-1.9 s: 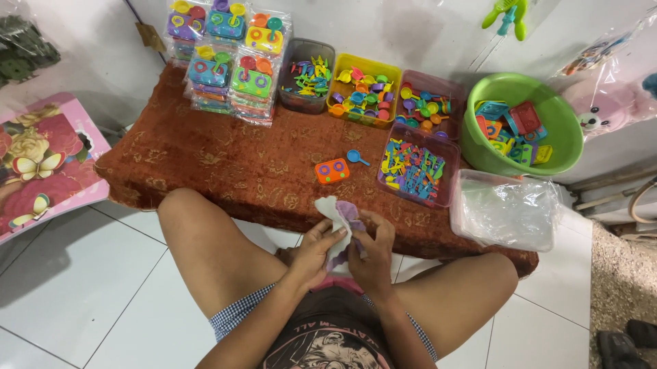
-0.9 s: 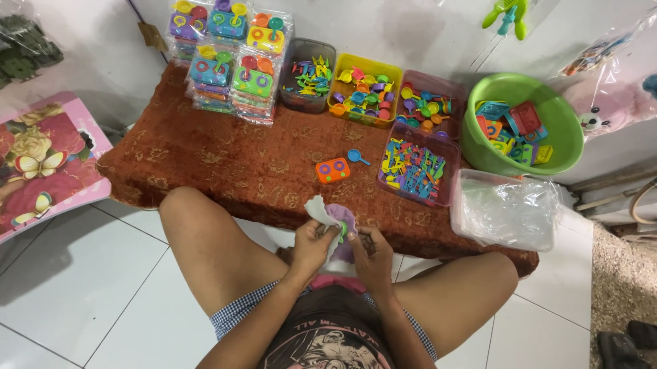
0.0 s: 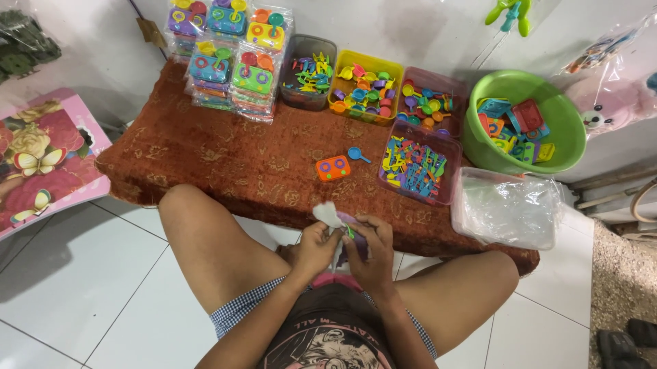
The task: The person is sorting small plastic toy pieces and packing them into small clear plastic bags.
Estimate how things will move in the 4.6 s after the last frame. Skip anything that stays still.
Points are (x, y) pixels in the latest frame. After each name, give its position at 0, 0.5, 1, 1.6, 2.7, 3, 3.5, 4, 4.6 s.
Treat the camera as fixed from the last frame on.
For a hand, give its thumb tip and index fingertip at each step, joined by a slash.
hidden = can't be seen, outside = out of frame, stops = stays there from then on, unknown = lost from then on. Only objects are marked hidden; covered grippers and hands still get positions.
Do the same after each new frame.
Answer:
purple and white cloth: (337, 223) (339, 224) (342, 213) (347, 238) (342, 244) (343, 246) (341, 246) (341, 242) (337, 233)
left hand: (342, 233)/(346, 228) (343, 238)/(351, 233) (323, 218)/(339, 213) (351, 240)/(349, 226) (347, 236)/(344, 221) (348, 237)/(344, 223) (344, 235)/(342, 221) (344, 234)/(343, 228) (339, 232)/(340, 235)
right hand: (344, 236)/(349, 224) (348, 234)/(350, 225) (354, 230)/(354, 223) (358, 226)/(356, 215) (350, 232)/(352, 227) (354, 229)/(354, 225) (350, 232)/(350, 229) (354, 230)/(353, 227) (347, 236)/(350, 222)

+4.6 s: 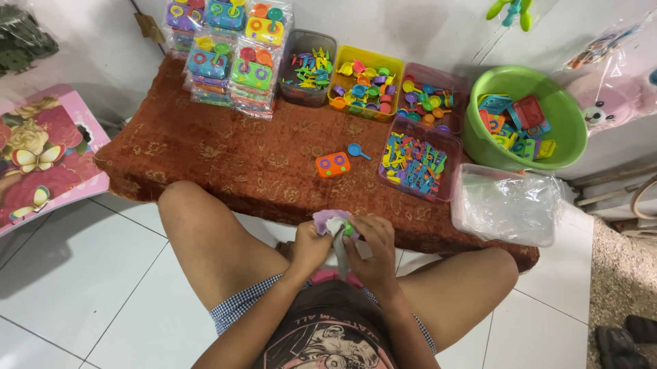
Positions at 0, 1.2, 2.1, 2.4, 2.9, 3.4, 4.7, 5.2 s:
purple and white cloth: (336, 231) (334, 222) (334, 220) (334, 223) (332, 230) (341, 231) (338, 204) (323, 188)
left hand: (338, 229)/(339, 233) (319, 215)/(335, 213) (323, 219)/(337, 222) (296, 210)/(332, 223) (333, 227)/(338, 218) (338, 228)/(339, 216) (333, 209)/(334, 203) (310, 188)/(312, 183)
right hand: (346, 234)/(349, 220) (339, 234)/(339, 221) (338, 231)/(343, 231) (344, 229)/(353, 222) (336, 242)/(341, 232) (337, 236)/(346, 237) (346, 203)/(343, 221) (342, 156)/(341, 168)

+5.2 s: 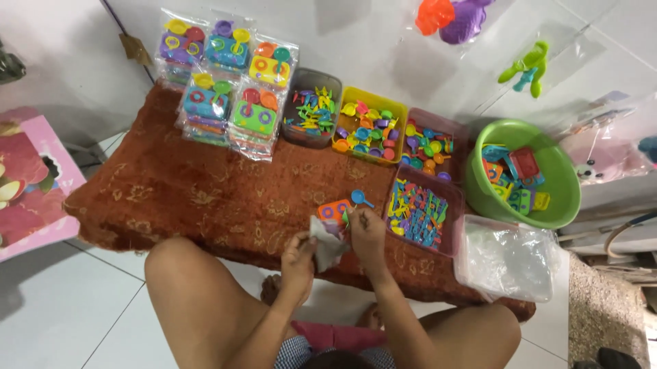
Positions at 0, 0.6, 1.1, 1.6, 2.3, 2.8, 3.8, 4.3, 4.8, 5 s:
purple and white cloth: (327, 243) (321, 246) (315, 242) (306, 239) (319, 239) (330, 250) (342, 272) (344, 274) (345, 280) (347, 281)
small yellow toy utensils: hidden hidden hidden (313, 140) hidden hidden hidden (355, 280) stops
left hand: (314, 242)/(317, 236) (305, 247)/(316, 237) (301, 244)/(310, 236) (290, 237)/(304, 231) (305, 245)/(321, 243) (319, 262)/(333, 251) (325, 275)/(346, 273) (328, 276)/(352, 273) (329, 279)/(354, 273) (334, 281)/(356, 278)
right hand: (350, 209)/(348, 222) (330, 144)/(327, 140) (307, 122)/(308, 118) (327, 138)/(319, 129) (324, 269)/(316, 259) (341, 283)/(338, 270) (352, 312)/(343, 294) (355, 303)/(348, 294) (362, 295)/(362, 284) (359, 298)/(358, 286)

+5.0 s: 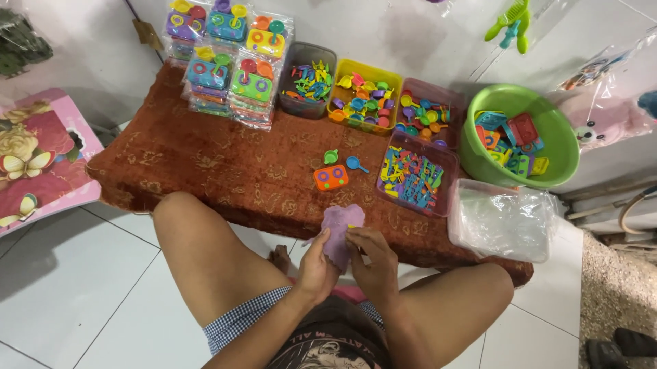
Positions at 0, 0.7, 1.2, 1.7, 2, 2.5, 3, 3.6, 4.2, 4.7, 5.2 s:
purple and white cloth: (340, 232) (342, 231) (340, 230) (342, 233) (342, 234) (343, 235) (345, 227) (342, 228) (327, 214) (290, 153) (292, 154)
small yellow toy utensils: (350, 228) (349, 233) (350, 236) (351, 230) (348, 232) (352, 228) (334, 239) hidden hidden hidden hidden
left hand: (327, 232)/(348, 229) (328, 233)/(348, 227) (326, 231)/(347, 229) (328, 231)/(349, 230) (327, 232)/(348, 231) (328, 234)/(346, 233) (328, 234)/(340, 241) (325, 233)/(338, 239) (316, 210)/(334, 208) (275, 144)/(287, 147) (274, 153)/(292, 151)
right hand: (350, 246)/(348, 234) (352, 242)/(351, 233) (352, 242)/(354, 229) (354, 244)/(350, 232) (354, 247)/(348, 238) (355, 247)/(349, 238) (342, 259)/(337, 248) (344, 250)/(339, 241) (340, 217)/(342, 207) (330, 135)/(334, 131) (301, 90)/(299, 89)

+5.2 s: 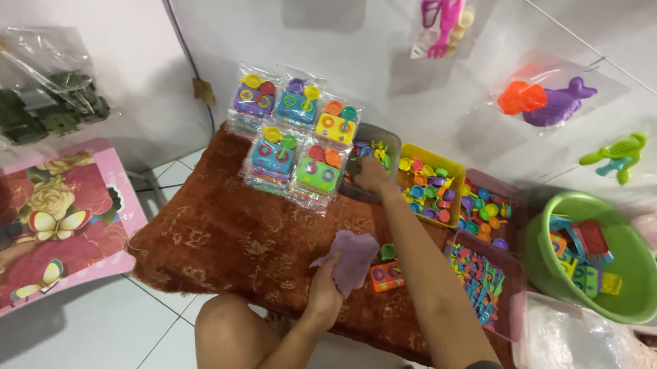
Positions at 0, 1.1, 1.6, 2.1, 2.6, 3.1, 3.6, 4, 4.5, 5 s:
purple and white cloth: (351, 258) (358, 291) (391, 358) outside outside outside outside stops
small orange toy utensils: hidden (370, 294) (385, 320) (401, 349) outside outside outside outside outside hidden
left hand: (333, 257)/(349, 252) (338, 280)/(357, 274) (376, 350)/(398, 349) outside/(405, 366) outside/(410, 368) outside/(409, 368) outside outside/(403, 366) outside outside
right hand: (356, 175)/(353, 173) (372, 301)/(375, 282) outside/(406, 359) outside outside outside outside outside outside outside

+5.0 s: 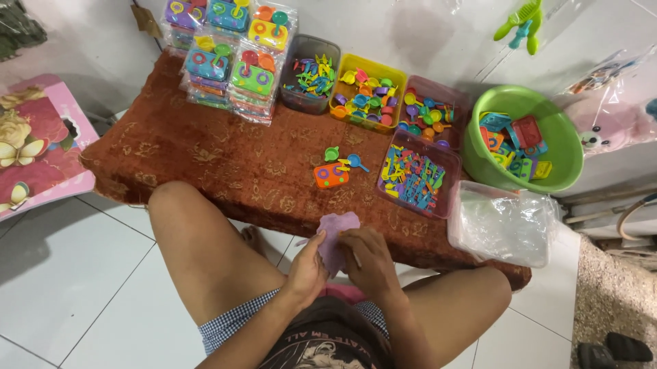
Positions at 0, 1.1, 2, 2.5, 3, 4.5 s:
left hand: (322, 234)/(342, 232) (321, 235)/(342, 232) (324, 238)/(344, 234) (323, 239)/(342, 234) (327, 238)/(336, 234) (308, 236)/(325, 229)
right hand: (345, 249)/(342, 236) (351, 251)/(343, 241) (352, 252)/(345, 241) (344, 258)/(338, 245) (343, 244)/(338, 246) (399, 176)/(402, 169)

